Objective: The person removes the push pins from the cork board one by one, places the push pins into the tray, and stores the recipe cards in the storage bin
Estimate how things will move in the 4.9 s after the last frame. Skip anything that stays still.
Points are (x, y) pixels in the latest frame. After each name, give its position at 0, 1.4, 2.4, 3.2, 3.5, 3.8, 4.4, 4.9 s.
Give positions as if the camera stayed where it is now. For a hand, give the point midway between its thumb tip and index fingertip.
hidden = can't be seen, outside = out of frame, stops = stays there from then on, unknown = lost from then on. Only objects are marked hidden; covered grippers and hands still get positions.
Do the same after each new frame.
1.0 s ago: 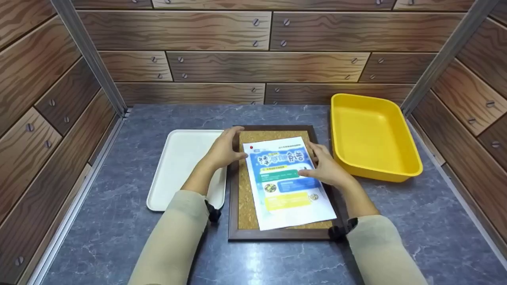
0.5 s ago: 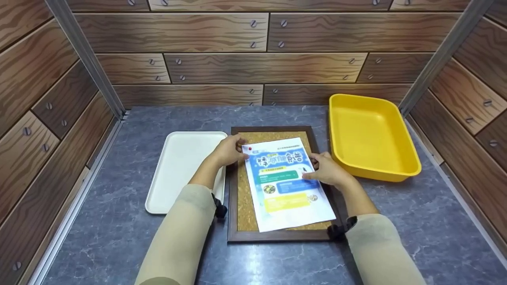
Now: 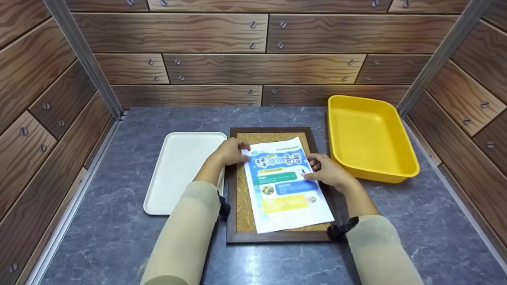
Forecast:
red push pin: (249, 149) (248, 148) (249, 148) (236, 148) (232, 151) (227, 151) (204, 159) (197, 168)
colorful printed recipe card: (284, 183) (284, 183) (286, 184) (284, 181) (284, 178) (286, 174) (295, 162) (316, 148)
left hand: (258, 157) (256, 153) (257, 153) (246, 154) (241, 156) (235, 158) (215, 163) (207, 173)
right hand: (309, 170) (312, 168) (313, 168) (314, 167) (314, 164) (317, 160) (328, 152) (348, 144)

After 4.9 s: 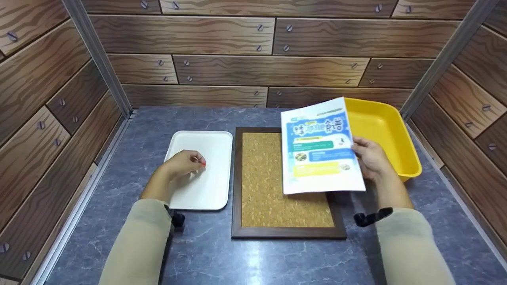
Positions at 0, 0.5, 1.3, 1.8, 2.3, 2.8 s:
colorful printed recipe card: (320, 148) (344, 145) (369, 148) (373, 147) (371, 146) (368, 144)
right hand: (351, 144) (378, 142) (402, 147) (405, 150) (406, 150) (401, 142)

